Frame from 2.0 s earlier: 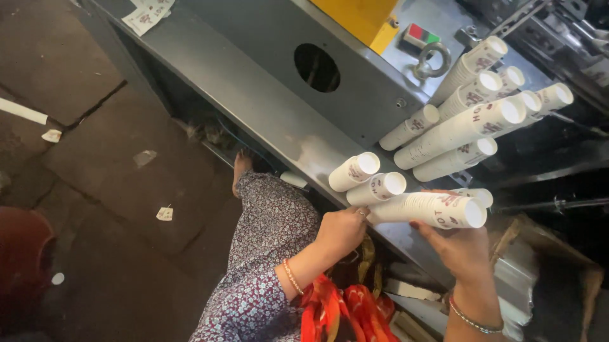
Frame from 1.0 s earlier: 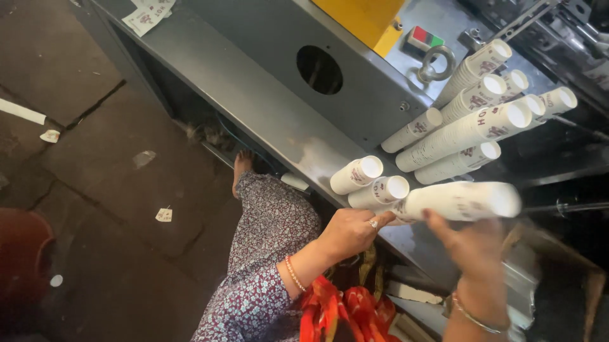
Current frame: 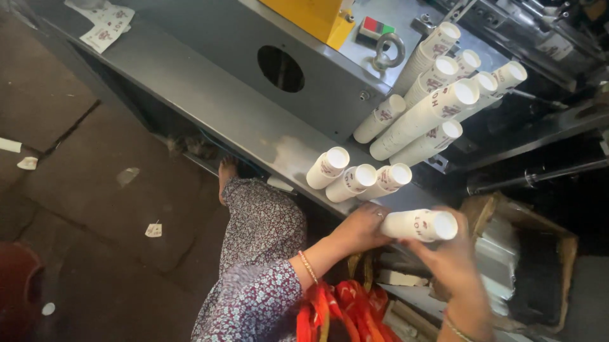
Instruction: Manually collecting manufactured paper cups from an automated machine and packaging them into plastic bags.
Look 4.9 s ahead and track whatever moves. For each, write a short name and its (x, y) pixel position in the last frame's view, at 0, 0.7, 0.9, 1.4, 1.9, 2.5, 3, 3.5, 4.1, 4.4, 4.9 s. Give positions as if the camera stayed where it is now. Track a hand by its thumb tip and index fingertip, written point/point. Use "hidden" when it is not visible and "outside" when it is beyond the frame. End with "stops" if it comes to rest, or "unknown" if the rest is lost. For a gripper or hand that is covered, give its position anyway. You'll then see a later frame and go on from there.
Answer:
stack of paper cups: (419, 225) (393, 199) (397, 201) (449, 185) hidden hidden hidden hidden hidden hidden hidden
medium stack of paper cups: (426, 145) (426, 145) (426, 145) (426, 145) (448, 158) (418, 224) (421, 221) (431, 215) (417, 211) stops
tall stack of paper cups: (424, 119) (424, 119) (424, 119) (424, 119) (424, 119) (424, 119) (424, 119) (424, 119) (456, 107) (459, 110) (497, 227)
left hand: (393, 239)/(391, 217) (365, 213)/(357, 218) (370, 212)/(366, 218) (367, 211)/(361, 223) (360, 223)/(354, 226) (362, 225)/(362, 225) (393, 234)/(386, 245) (392, 226)/(388, 240) (377, 236)/(365, 236) (385, 232)/(371, 227) (383, 213)/(376, 214)
right hand: (406, 237)/(431, 213) (390, 213)/(411, 190) (388, 215)/(414, 192) (434, 190)/(468, 173) (452, 157)/(480, 140) (411, 240)/(421, 212) (409, 239)/(421, 217) (416, 228)/(427, 210) (455, 109)/(482, 78) (420, 139)/(445, 114) (438, 237)/(452, 218)

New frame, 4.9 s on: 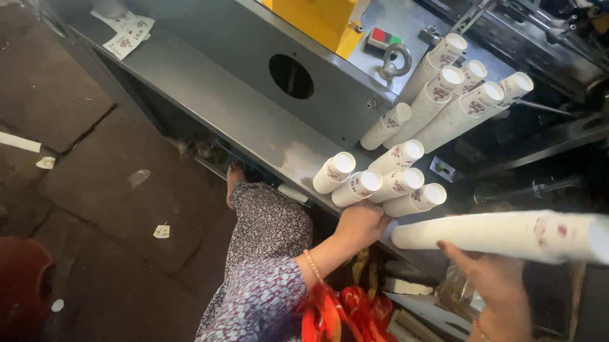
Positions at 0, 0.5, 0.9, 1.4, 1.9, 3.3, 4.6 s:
tall stack of paper cups: (500, 235) (460, 206) (465, 211) (499, 245) (426, 236) (430, 231) (425, 214)
tall stack of paper cups: (457, 119) (457, 119) (457, 119) (457, 119) (457, 119) (457, 119) (510, 99)
left hand: (386, 219)/(379, 221) (362, 222)/(353, 226) (377, 221)/(366, 231) (368, 231)/(358, 234) (369, 230)/(367, 227) (397, 242)/(387, 248) (379, 241)/(366, 235)
right hand: (441, 244)/(454, 225) (393, 216)/(400, 197) (395, 223)/(403, 202) (428, 239)/(437, 216) (382, 243)/(394, 230) (413, 240)/(435, 226) (474, 106)/(513, 82)

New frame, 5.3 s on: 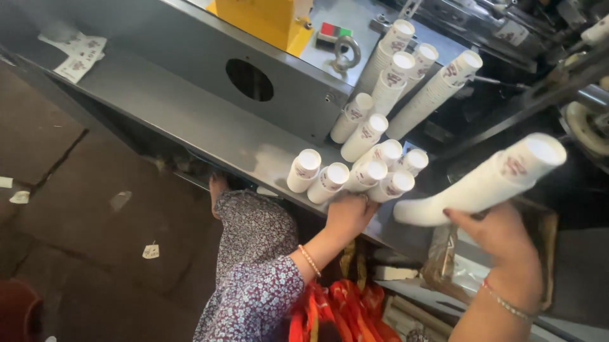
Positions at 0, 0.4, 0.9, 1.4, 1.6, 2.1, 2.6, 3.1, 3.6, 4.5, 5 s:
tall stack of paper cups: (481, 185) (486, 229) (460, 246) (405, 194) (409, 193) (407, 189) (407, 225) (390, 215) (391, 214) (373, 213) (373, 213)
left hand: (379, 207)/(365, 211) (403, 253)/(397, 226) (385, 247)/(383, 227) (336, 218)/(325, 220) (341, 219)/(336, 221) (347, 211)/(347, 225) (337, 220)/(333, 229) (355, 227)/(345, 234) (371, 229)/(362, 241) outside unknown
right hand: (448, 214)/(460, 194) (436, 252)/(448, 226) (417, 260)/(426, 222) (364, 212)/(379, 188) (364, 212)/(379, 188) (362, 209)/(374, 188) (373, 234)/(386, 218) (372, 236)/(389, 222) (385, 229)/(403, 205) (414, 190)/(432, 184) (384, 224)/(396, 212)

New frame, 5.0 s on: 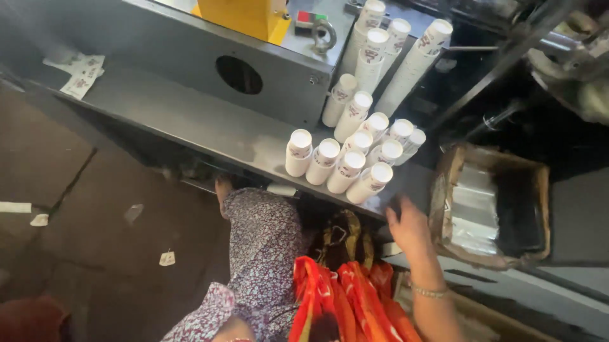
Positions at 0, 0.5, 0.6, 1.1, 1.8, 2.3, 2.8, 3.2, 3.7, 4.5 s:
tall stack of paper cups: (369, 183) (370, 186) (379, 186) (392, 185) stops
short stack of paper cups: (346, 172) (346, 172) (346, 172) (346, 172) (366, 208) (395, 224) (395, 222) (397, 224) (403, 233) (403, 240)
right hand: (388, 206)/(398, 194) (351, 202)/(372, 189) (358, 200)/(376, 189) (382, 195)/(392, 177) (390, 217)/(390, 195) (378, 241)/(376, 210) (376, 236)/(386, 210) (377, 236)/(386, 211) (379, 248)/(388, 215) (377, 256)/(387, 221)

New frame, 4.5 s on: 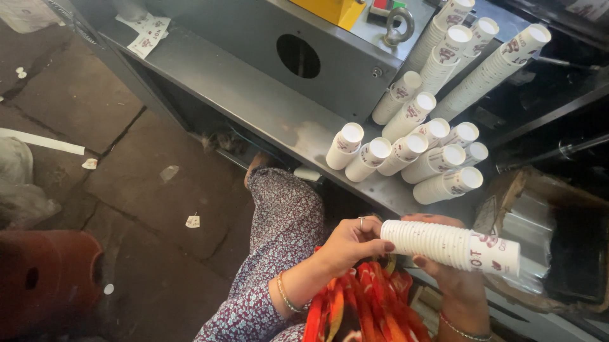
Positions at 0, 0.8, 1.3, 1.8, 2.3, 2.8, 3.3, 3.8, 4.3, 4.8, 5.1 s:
short stack of paper cups: (450, 246) (486, 243) (462, 240) (472, 245) (488, 242) (432, 211) (387, 190) (387, 178) stops
single paper cup: hidden (399, 233) (393, 235) (397, 234) (397, 232) (373, 217) (355, 218) (389, 223) (367, 7) (358, 8) (358, 8)
single paper cup: hidden hidden hidden hidden hidden hidden hidden (453, 40) (453, 40) (465, 40) (466, 36)
left hand: (388, 248)/(386, 246) (376, 227)/(382, 230) (380, 233)/(380, 239) (385, 243)/(386, 243) (383, 244)/(385, 243) (361, 228)/(363, 229) (345, 226)/(345, 227) (371, 231)/(377, 228) (351, 210)/(357, 213) (343, 205)/(350, 210) (346, 208)/(353, 213)
right hand: (413, 257)/(428, 224) (446, 252)/(454, 216) (425, 250)/(432, 217) (432, 248)/(446, 217) (449, 249)/(456, 216) (407, 220)/(413, 196) (378, 205)/(380, 188) (383, 242)/(392, 219) (355, 16)/outside (448, 52)/(469, 33) (456, 48)/(476, 46)

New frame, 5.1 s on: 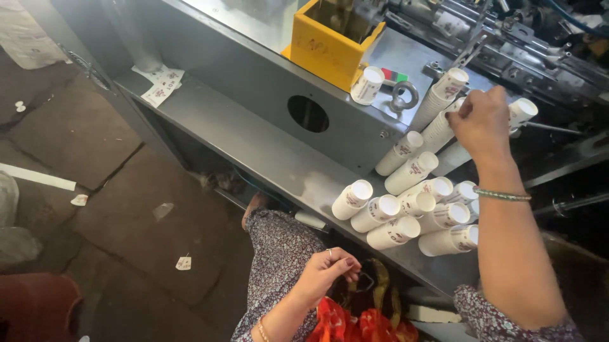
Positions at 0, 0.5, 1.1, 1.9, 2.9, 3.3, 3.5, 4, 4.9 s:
single paper cup: (521, 111) hidden hidden (525, 112) (396, 250) (398, 231) (403, 230) (403, 230) hidden
single paper cup: hidden hidden hidden hidden (515, 121) (515, 121) (515, 121) (520, 119) (397, 223)
left hand: (350, 261)/(356, 266) (355, 264)/(361, 269) (354, 267)/(358, 272) (350, 267)/(356, 273) (394, 265)/(389, 241) (369, 251)/(363, 251) (361, 256)/(354, 258) (355, 264)/(351, 263) (355, 270)/(349, 272)
right hand: (449, 117)/(467, 117) (465, 114)/(482, 113) (478, 110)/(475, 99) (518, 116)/(537, 114) (399, 264)/(414, 251) (399, 243)/(410, 223) (415, 245)/(421, 233) (513, 120)/(526, 108) (406, 237)/(412, 231)

